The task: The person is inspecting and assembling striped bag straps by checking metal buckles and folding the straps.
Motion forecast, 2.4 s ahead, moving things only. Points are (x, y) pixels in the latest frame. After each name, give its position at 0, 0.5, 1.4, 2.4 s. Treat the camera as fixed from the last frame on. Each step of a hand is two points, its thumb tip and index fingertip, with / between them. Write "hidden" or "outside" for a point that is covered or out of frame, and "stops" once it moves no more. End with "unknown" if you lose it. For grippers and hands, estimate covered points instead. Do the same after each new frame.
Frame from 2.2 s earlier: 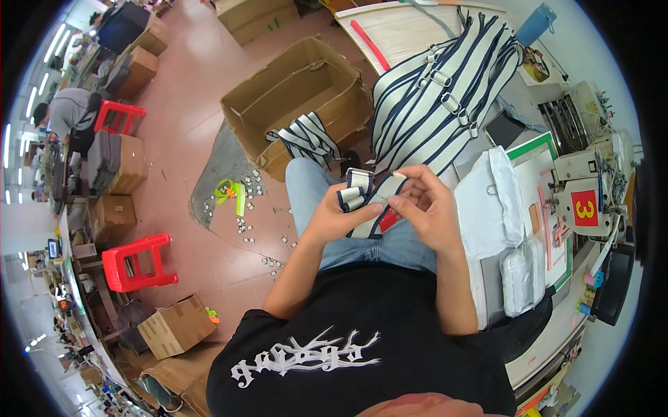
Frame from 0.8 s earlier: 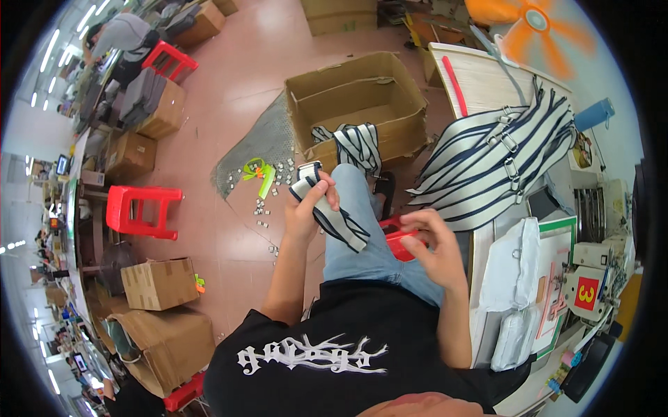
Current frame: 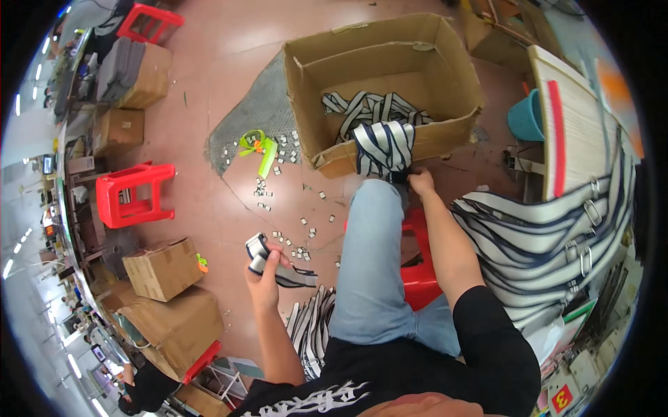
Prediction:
navy and white striped strap with metal buckle: (273, 265) (310, 246) (262, 265) hidden
long navy and white striped strap with metal buckle: hidden hidden (428, 210) outside
left hand: (275, 252)/(276, 249) (314, 242)/(315, 240) (261, 272)/(278, 249) unknown
right hand: (409, 177)/(413, 171) (406, 181)/(413, 171) (432, 230)/(430, 210) unknown

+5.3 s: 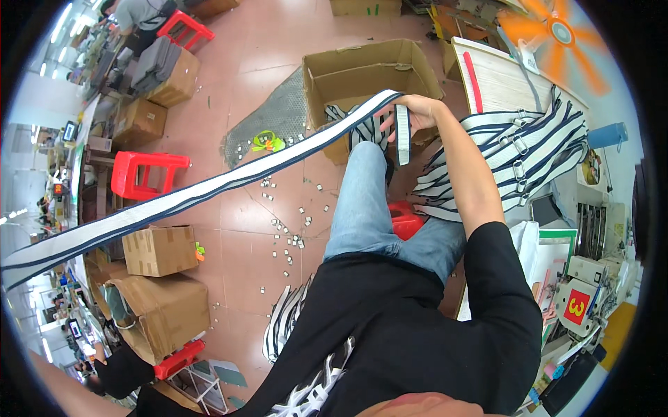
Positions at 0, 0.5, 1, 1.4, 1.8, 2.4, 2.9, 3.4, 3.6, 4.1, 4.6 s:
navy and white striped strap with metal buckle: hidden hidden (43, 112) (147, 15) (297, 28) (338, 76) (390, 102) (385, 107) (373, 104) (378, 110) hidden
long navy and white striped strap with metal buckle: (224, 182) (209, 185) (225, 167) (289, 121) (378, 39) (430, 101) (399, 166) (418, 135) (423, 140) (396, 160) (412, 134)
right hand: (388, 102)/(378, 115) (394, 106)/(394, 105) (413, 76)/(410, 72) (430, 11)/(434, 15) outside (500, 53)/(482, 17) (412, 172)/(422, 150) (432, 122)/(433, 126) (440, 118)/(447, 130) (405, 176)/(413, 157) (395, 159)/(387, 143)

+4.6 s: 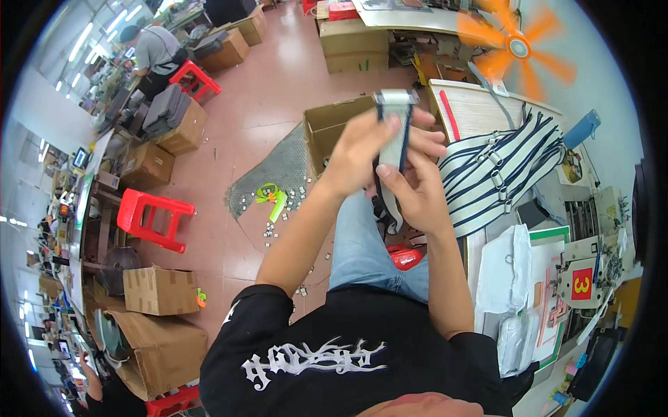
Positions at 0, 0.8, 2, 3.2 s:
long navy and white striped strap with metal buckle: (394, 146) (400, 248) (391, 207) (429, 220)
left hand: (395, 113)/(420, 118) (358, 115)/(380, 118) (369, 123)/(378, 128) (436, 233)/(438, 224)
right hand: (383, 168)/(376, 158) (462, 315)/(445, 301) (427, 264)/(421, 245) (450, 217)/(448, 216)

